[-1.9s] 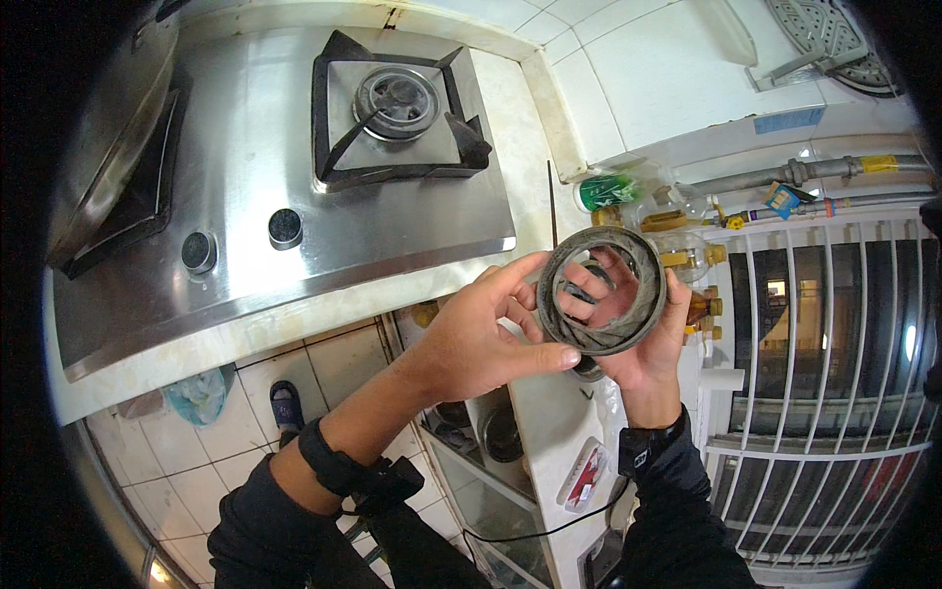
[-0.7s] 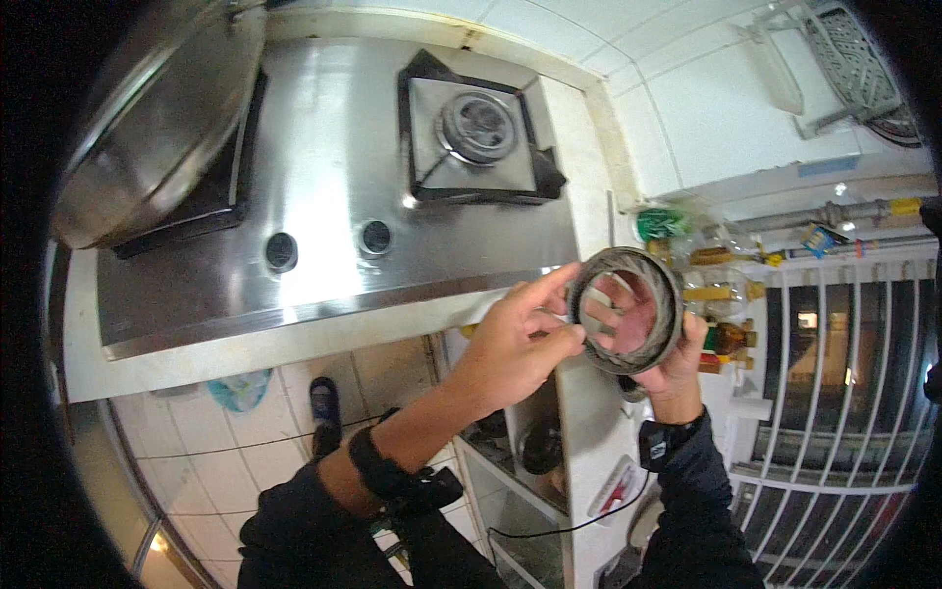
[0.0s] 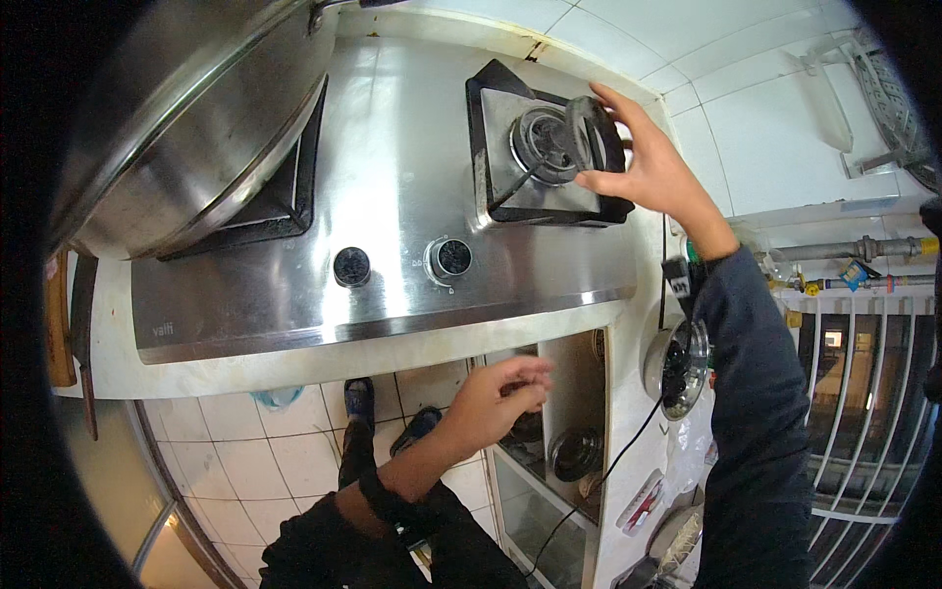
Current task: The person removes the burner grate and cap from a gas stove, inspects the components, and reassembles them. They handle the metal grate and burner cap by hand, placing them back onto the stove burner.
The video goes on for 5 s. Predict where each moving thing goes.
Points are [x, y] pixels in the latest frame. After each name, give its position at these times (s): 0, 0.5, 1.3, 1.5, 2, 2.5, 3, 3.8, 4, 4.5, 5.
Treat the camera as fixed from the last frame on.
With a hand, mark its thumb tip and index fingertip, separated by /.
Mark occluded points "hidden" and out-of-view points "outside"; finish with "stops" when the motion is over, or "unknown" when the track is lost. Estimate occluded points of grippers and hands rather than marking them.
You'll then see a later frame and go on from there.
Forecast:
dark metal burner ring cap: [593, 140] [551, 131] [543, 140] [544, 138] [563, 144] [552, 141] [551, 141] [556, 141] [552, 139] stops
left hand: [540, 388]/[551, 367] [510, 406]/[521, 392] [511, 395]/[522, 382] [527, 390]/[540, 373] [529, 117]/[501, 121] [523, 109]/[496, 123] [522, 110]/[490, 123] [514, 113]/[480, 123] [511, 116]/[476, 120] [513, 117]/[482, 119] [520, 112]/[479, 116]
right hand: [589, 174]/[597, 88] [563, 162]/[548, 85] [559, 172]/[543, 99] [561, 186]/[545, 99] [615, 136]/[620, 158] [568, 133]/[578, 174] [560, 134]/[570, 173] [583, 130]/[583, 142] [584, 134]/[581, 140] [582, 133]/[578, 131] [579, 127]/[573, 118]

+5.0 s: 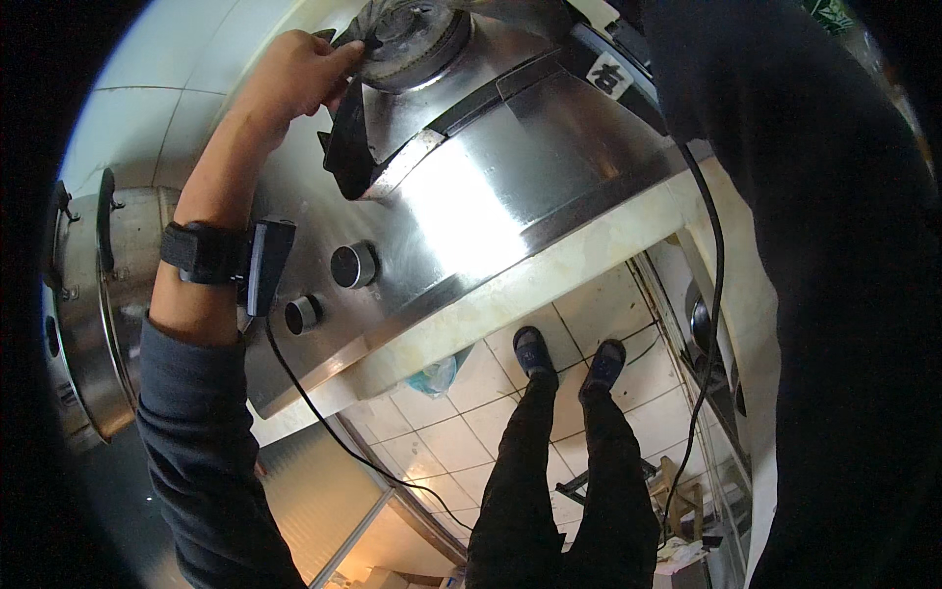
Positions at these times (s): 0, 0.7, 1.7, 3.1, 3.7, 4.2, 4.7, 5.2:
dark metal burner ring cap: [406, 32] [408, 30] [410, 30] [441, 26] [436, 34] [428, 29] [444, 28] [426, 26]
left hand: [362, 44]/[336, 87] [353, 32]/[338, 68] [370, 34]/[355, 88] [464, 48]/outside [449, 44]/outside [398, 89]/[423, 3] [419, 79]/outside [397, 79]/outside
right hand: outside outside outside [738, 91]/[709, 127] [653, 405]/[635, 437] [637, 403]/[626, 434] [658, 415]/[641, 452] [652, 423]/[638, 452]

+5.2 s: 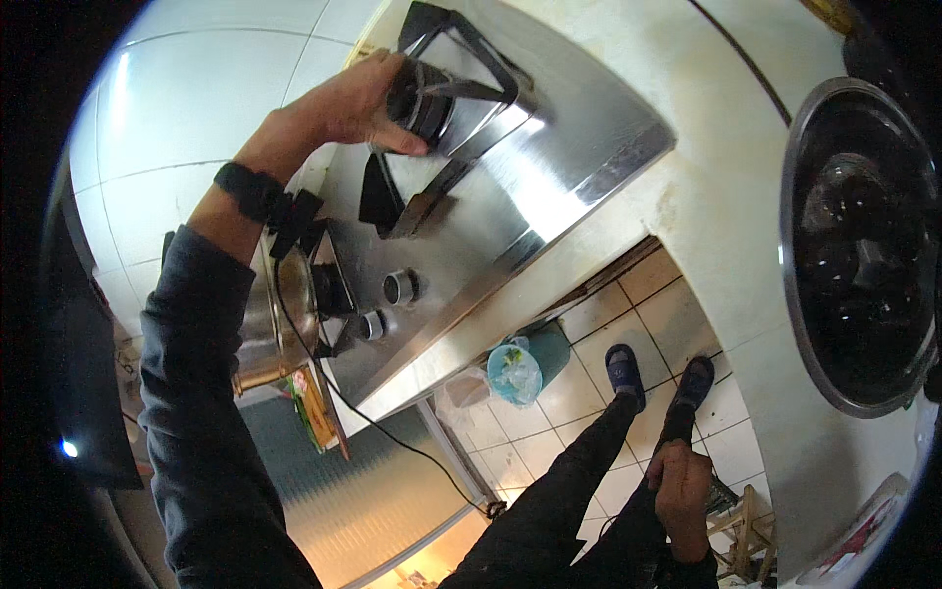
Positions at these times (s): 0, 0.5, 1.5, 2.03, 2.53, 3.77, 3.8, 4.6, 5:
left hand: [410, 146]/[414, 73] [408, 155]/[404, 79] [422, 136]/[426, 72] [418, 118]/[409, 82] [412, 123]/[405, 71] [404, 138]/[410, 68] [405, 139]/[412, 69] [397, 129]/[399, 57] [406, 145]/[409, 65]
right hand: [670, 445]/[656, 475] [665, 444]/[652, 471] [645, 498]/[662, 499] [631, 527]/[651, 534] [620, 518]/[628, 523] [622, 512]/[639, 521] [623, 512]/[640, 521] [631, 513]/[645, 517] [631, 513]/[647, 518]

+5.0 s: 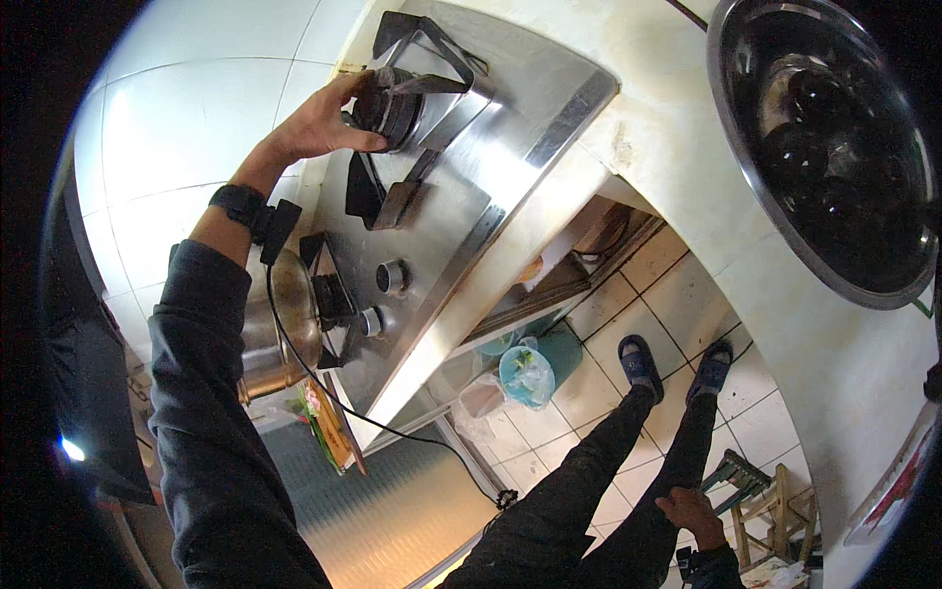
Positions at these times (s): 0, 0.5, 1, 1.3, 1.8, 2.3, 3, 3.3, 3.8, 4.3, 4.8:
dark metal burner ring cap: [383, 107] [384, 109] [385, 108] [388, 107] [390, 104] [392, 102] [396, 100] [396, 98] [403, 96] [401, 97] [396, 98]
left hand: [381, 147]/[379, 78] [382, 143]/[377, 87] [380, 143]/[380, 82] [379, 148]/[383, 81] [388, 148]/[378, 77] [393, 149]/[383, 79] [397, 131]/[384, 75] [399, 136]/[382, 77] [411, 139]/[387, 67] [408, 137]/[386, 67] [400, 140]/[380, 70]
right hand: [657, 503]/[675, 507] [656, 501]/[673, 505] [654, 499]/[672, 503] [656, 497]/[675, 501] [658, 493]/[677, 497] [655, 490]/[678, 494] [664, 494]/[687, 496] [665, 489]/[687, 491] stops

